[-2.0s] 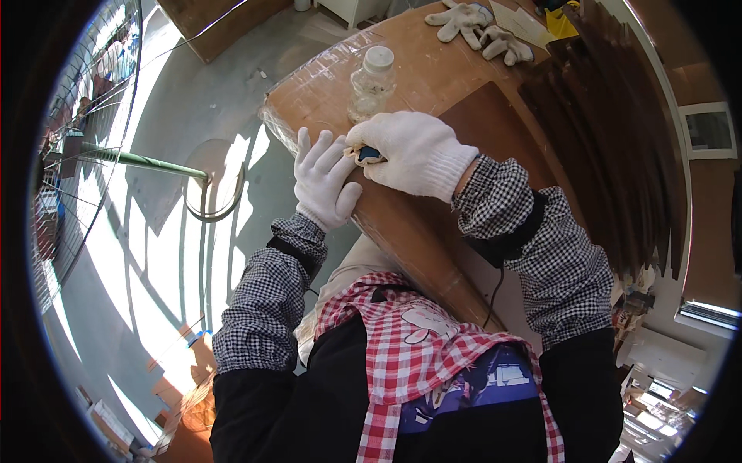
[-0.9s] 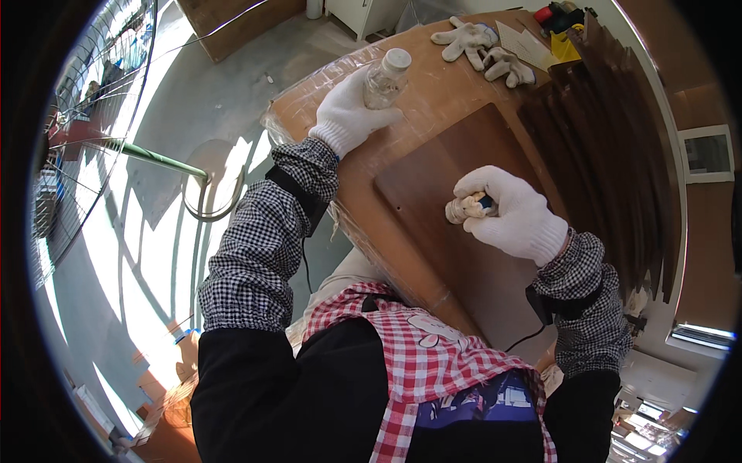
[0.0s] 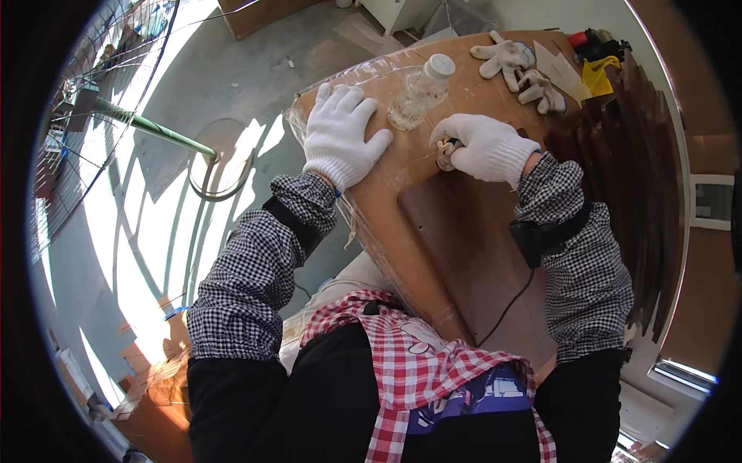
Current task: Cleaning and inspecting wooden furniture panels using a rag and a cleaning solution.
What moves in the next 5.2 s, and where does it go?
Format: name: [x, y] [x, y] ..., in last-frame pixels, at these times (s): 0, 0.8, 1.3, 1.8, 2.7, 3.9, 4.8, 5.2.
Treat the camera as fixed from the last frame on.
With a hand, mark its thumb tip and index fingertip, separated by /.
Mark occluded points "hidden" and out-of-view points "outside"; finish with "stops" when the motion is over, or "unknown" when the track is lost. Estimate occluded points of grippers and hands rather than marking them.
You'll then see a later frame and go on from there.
small cloth-wrapped applicator tool: [448, 154] [516, 117] [476, 139] [513, 118] [558, 179] [565, 218] [580, 326] [581, 327]
left hand: [385, 132]/[371, 106] [384, 132]/[373, 108] [382, 136]/[372, 108] [380, 138]/[371, 108] [376, 139]/[368, 108] [362, 130]/[357, 102] [341, 108]/[332, 82] [401, 160]/[402, 128]
right hand: [447, 154]/[440, 144] [518, 113]/[513, 113] [480, 133]/[473, 137] [516, 114]/[508, 114] [559, 179]/[553, 167] [568, 220]/[565, 210] [581, 324]/[581, 321] [586, 327]/[583, 323]

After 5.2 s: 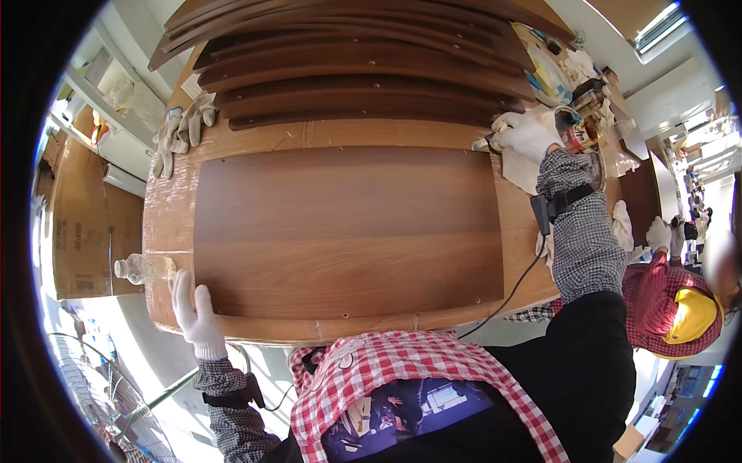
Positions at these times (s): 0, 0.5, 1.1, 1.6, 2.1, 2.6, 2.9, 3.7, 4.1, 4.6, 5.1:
small cloth-wrapped applicator tool: [497, 139] [431, 136] [466, 137] [496, 145] [493, 141] [494, 143] [497, 145] [511, 285] [529, 236] [499, 213] [542, 210]
left hand: [193, 289]/[179, 274] [227, 257]/[206, 243] stops
right hand: [499, 133]/[496, 132] [428, 136]/[421, 130] [466, 138]/[463, 133] [497, 146]/[496, 138] [497, 143]/[495, 134] [490, 146]/[492, 137] [496, 146]/[494, 137] [512, 289]/[509, 274] [534, 243]/[534, 227] [514, 214]/[510, 205] [557, 217]/[544, 208]

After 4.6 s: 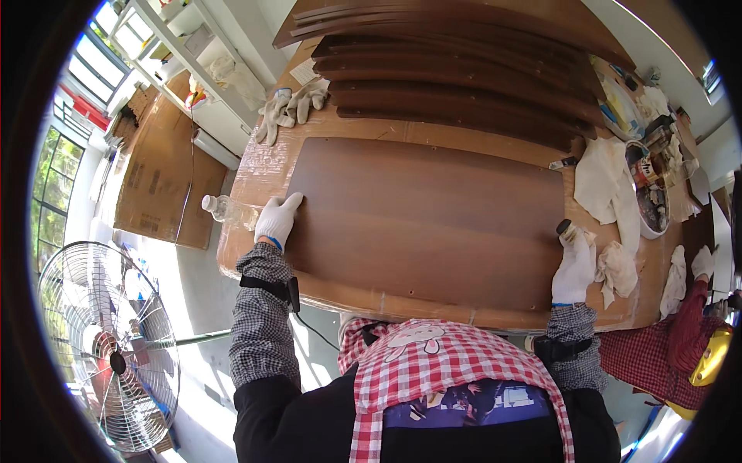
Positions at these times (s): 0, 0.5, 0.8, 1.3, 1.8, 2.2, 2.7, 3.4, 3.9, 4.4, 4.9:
small cloth-wrapped applicator tool: [569, 234] [608, 239] [654, 241] [678, 103] [650, 53] [646, 51] [688, 81] [647, 108] [514, 58] [693, 147] [439, 53]
brown wooden furniture panel: [423, 222] [434, 216] [435, 215] [436, 44] [494, 14] [496, 15] [530, 7] outside stops
left hand: [300, 196]/[289, 205] [279, 208]/[283, 212] [238, 236]/[248, 235] [131, 94]/[154, 87] outside/[292, 15] outside [383, 57]/[415, 19] [384, 49]/[413, 19] [401, 47]/[423, 18] [396, 50]/[420, 19] [396, 52]/[416, 21]
right hand: [582, 237]/[580, 228] [621, 248]/[610, 238] [667, 258]/[659, 236] [692, 116]/[685, 101] [665, 51]/[653, 45] [663, 49]/[648, 44] [698, 84]/[688, 78] [639, 116]/[645, 92] [516, 72]/[515, 44] [683, 145]/[692, 133] [448, 67]/[456, 44]

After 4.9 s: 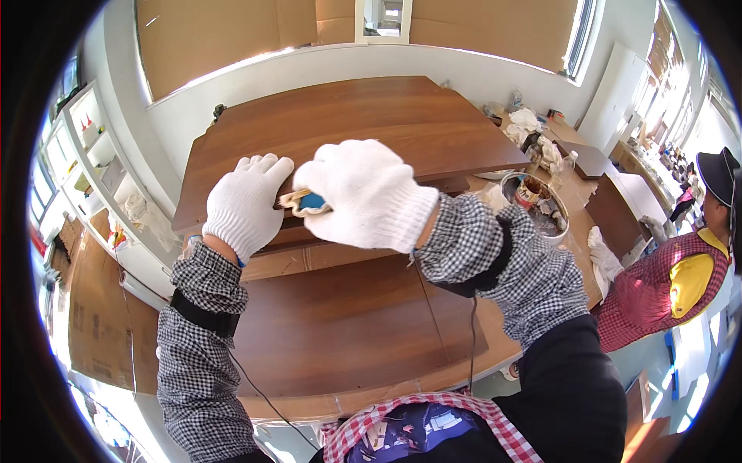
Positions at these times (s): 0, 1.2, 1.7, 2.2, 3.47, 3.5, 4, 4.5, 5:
small cloth-wrapped applicator tool: [304, 203] [462, 297] [460, 303] [496, 214] [401, 115] [423, 111] [481, 105] [291, 134] [515, 110]
brown wooden furniture panel: [348, 130] [347, 111] [331, 101] [320, 99] stops
left hand: [275, 199]/[284, 169] [332, 146]/[315, 121] [330, 140]/[319, 113] [258, 141]/[247, 133] [220, 155]/[229, 143] [220, 155]/[228, 143] [226, 150]/[233, 142] [229, 149]/[234, 141] [232, 146]/[231, 139]
right hand: [313, 212]/[315, 190] [461, 299]/[466, 288] [454, 306]/[460, 295] [496, 211]/[497, 204] [400, 125]/[405, 110] [414, 123]/[418, 108] [472, 112]/[478, 99] [293, 149]/[296, 131] [506, 114]/[517, 104]

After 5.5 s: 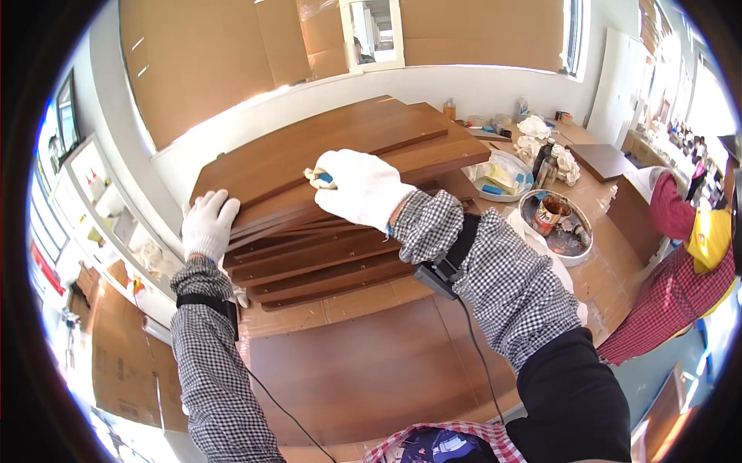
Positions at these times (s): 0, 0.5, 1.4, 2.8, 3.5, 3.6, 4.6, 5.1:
small cloth-wrapped applicator tool: [320, 178] [528, 208] [532, 337] [356, 346] stops
small metal scraper knife: [468, 269] [468, 269] [468, 269] [464, 273] [485, 302] [485, 305] [478, 309] [479, 303]
left hand: [231, 209]/[229, 203] [221, 233]/[205, 214] [502, 374]/[499, 339] [372, 346]/[358, 337] stops
right hand: [320, 194]/[325, 174] [529, 204]/[528, 199] [547, 327]/[539, 329] [463, 266]/[463, 257] [487, 303]/[487, 291] [488, 308]/[487, 296] [486, 311]/[481, 302] [484, 307]/[479, 301]

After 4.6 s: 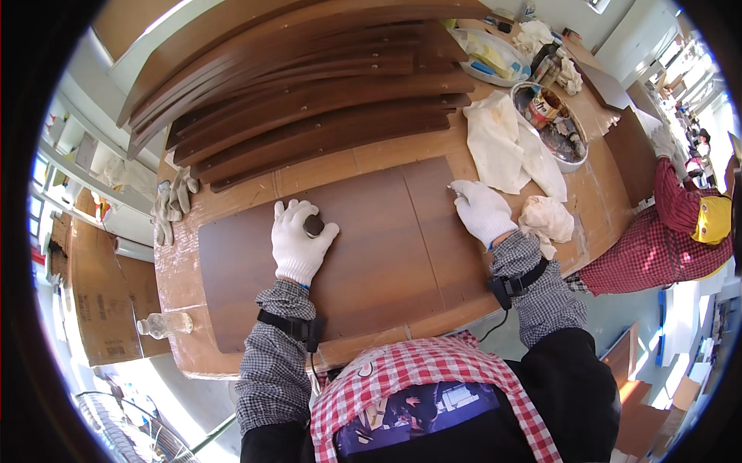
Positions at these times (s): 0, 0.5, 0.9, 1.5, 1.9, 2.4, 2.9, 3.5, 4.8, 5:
small metal scraper knife: [452, 191] [454, 185] [449, 193] [442, 196] [463, 171] [457, 186] [454, 188] [456, 187] [461, 187] [453, 170]
right hand: [461, 195]/[457, 185] [459, 191]/[454, 183] [456, 197]/[449, 187] [452, 197]/[443, 189] [471, 180]/[465, 173] [460, 191]/[458, 183] [459, 193]/[455, 184] [462, 192]/[458, 183] [465, 190]/[461, 180] [455, 176]/[450, 165]

